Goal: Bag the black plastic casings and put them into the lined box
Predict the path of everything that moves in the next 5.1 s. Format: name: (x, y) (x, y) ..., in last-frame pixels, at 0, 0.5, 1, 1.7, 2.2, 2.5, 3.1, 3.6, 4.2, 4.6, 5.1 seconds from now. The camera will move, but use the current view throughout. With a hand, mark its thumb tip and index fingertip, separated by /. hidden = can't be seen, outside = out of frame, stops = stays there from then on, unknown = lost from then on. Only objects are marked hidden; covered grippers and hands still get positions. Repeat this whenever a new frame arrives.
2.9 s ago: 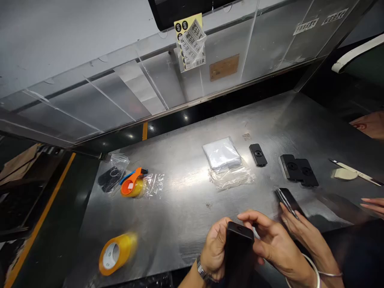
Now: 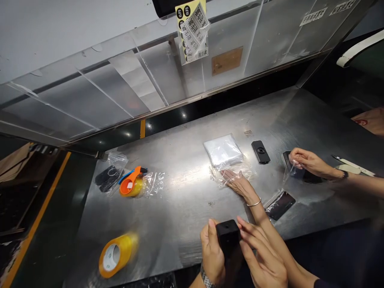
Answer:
black plastic casing: (228, 238) (233, 237) (228, 224) (236, 210) stops
clear plastic bag: hidden hidden hidden (231, 176) (233, 183) (233, 190) (234, 198) (233, 201) (239, 227) (231, 225) (235, 210)
left hand: (212, 219)/(226, 231) (218, 224)/(234, 237) (213, 201)/(221, 206) (225, 176)/(228, 177) (231, 186)/(233, 189) (233, 183)/(234, 187) (228, 192)/(230, 191) (230, 197)/(240, 203) (241, 217)/(244, 213) (232, 217)/(234, 213) (233, 213)/(232, 220)
right hand: (243, 244)/(238, 232) (247, 238)/(245, 238) (234, 221)/(230, 213) (236, 187)/(235, 183) (236, 182)/(235, 185) (233, 196)/(229, 193) (233, 204)/(236, 194) (240, 205)/(235, 197) (248, 205)/(239, 206) (240, 221)/(241, 224) (237, 218)/(238, 223)

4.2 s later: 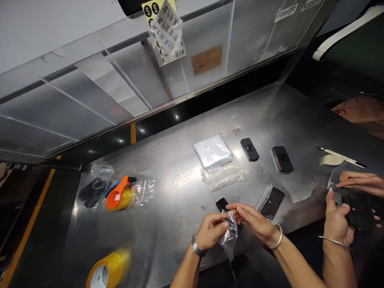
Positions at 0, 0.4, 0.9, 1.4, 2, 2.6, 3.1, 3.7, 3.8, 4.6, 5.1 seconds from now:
black plastic casing: (227, 214) (227, 214) (227, 214) (227, 214) (231, 218) (218, 222) (216, 220) (214, 218) stops
clear plastic bag: (229, 233) (221, 231) (225, 214) (220, 209) (195, 195) (198, 192) (199, 189) (196, 190) (195, 191) (201, 194) (201, 192)
left hand: (230, 222)/(234, 216) (222, 222)/(225, 217) (223, 217)/(223, 224) (212, 214)/(216, 209) (199, 207)/(200, 206) (203, 206)/(205, 204) (204, 206)/(206, 202) (202, 202)/(207, 204) (199, 201)/(205, 203) (201, 203)/(203, 208) (201, 201)/(204, 206)
right hand: (237, 208)/(229, 209) (229, 225)/(232, 229) (228, 222)/(229, 227) (224, 217)/(222, 218) (237, 219)/(230, 216) (223, 220)/(219, 216) (221, 220)/(217, 216) (217, 219)/(215, 215) (217, 218)/(215, 214) stops

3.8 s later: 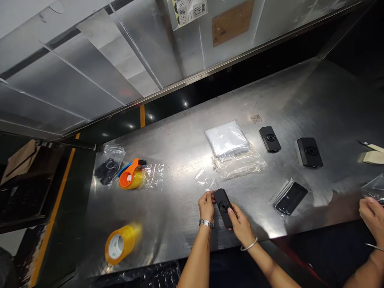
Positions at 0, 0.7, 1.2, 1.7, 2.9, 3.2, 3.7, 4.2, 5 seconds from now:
black plastic casing: (224, 207) (222, 207) (222, 206) (221, 207) (218, 216) (217, 214) (220, 220) (232, 265) (238, 270)
clear plastic bag: (206, 179) (212, 182) (212, 181) (214, 180) (216, 185) (216, 185) (222, 191) (235, 230) (236, 234)
left hand: (210, 190)/(216, 192) (212, 191)/(213, 197) (212, 189)/(215, 195) (213, 190)/(215, 194) (215, 196)/(217, 200) (213, 195)/(216, 198) (216, 199)/(219, 201) (226, 238)/(229, 244) (228, 258)/(231, 266)
right hand: (229, 208)/(225, 204) (227, 206)/(223, 203) (226, 206)/(223, 203) (226, 207)/(223, 205) (225, 190)/(223, 195) (225, 192)/(225, 199) (228, 206)/(226, 212) (246, 245)/(239, 240) (245, 256)/(240, 239)

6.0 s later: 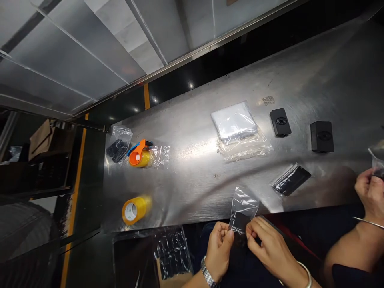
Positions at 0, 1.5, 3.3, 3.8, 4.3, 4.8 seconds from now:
black plastic casing: (239, 238) (231, 245) (189, 177) (192, 151) stops
black plastic casing: (280, 122) (280, 122) (280, 122) (280, 122) (282, 121) (272, 146)
clear plastic bag: (244, 211) (231, 241) (189, 177) (193, 149) stops
left hand: (233, 229)/(233, 233) (237, 280)/(236, 249) (197, 177)/(188, 171) (196, 149)/(189, 141) (215, 159)/(215, 151) (233, 155)/(235, 150)
right hand: (249, 231)/(250, 239) (232, 240)/(226, 232) (239, 226)/(232, 218) (274, 179)/(272, 175) (278, 126)/(296, 122) (270, 155)/(279, 153)

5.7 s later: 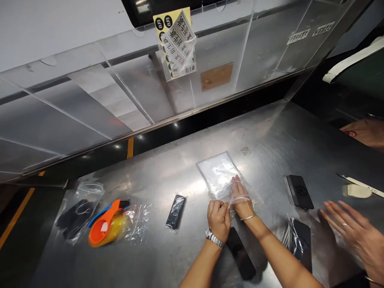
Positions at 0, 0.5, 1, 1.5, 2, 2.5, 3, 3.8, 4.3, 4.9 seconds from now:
black plastic casing: (241, 253) (241, 253) (241, 253) (241, 253) (241, 253) (241, 253) (241, 253) (235, 254) outside outside
clear plastic bag: (234, 197) (235, 203) (250, 244) (257, 280) (244, 272) (250, 247) (233, 251) (202, 246) (207, 247) (210, 246)
right hand: (231, 191)/(229, 180) (238, 206)/(234, 199) (262, 255)/(256, 248) (258, 263)/(251, 254) (249, 261)/(251, 269) (242, 266)/(249, 272) (236, 263)/(235, 268) (239, 268)/(240, 255) outside outside

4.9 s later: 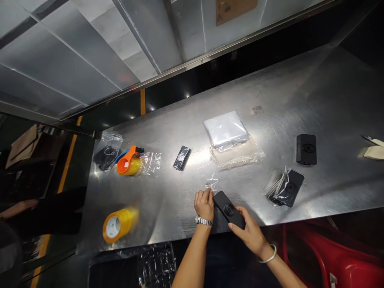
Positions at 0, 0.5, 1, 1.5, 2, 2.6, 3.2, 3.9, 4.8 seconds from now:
black plastic casing: (229, 210) (227, 206) (225, 204) (224, 203) (222, 201) (220, 200) (222, 215) (226, 242) (228, 251)
clear plastic bag: (209, 183) (208, 180) (210, 180) (208, 177) (207, 174) (208, 173) (214, 187) (226, 212) (239, 210)
right hand: (232, 222)/(233, 210) (229, 216)/(233, 206) (226, 213)/(232, 203) (224, 212)/(229, 203) (221, 211)/(227, 202) (219, 208)/(226, 200) (235, 210)/(230, 203) (236, 219)/(231, 214) (243, 224)/(241, 230)

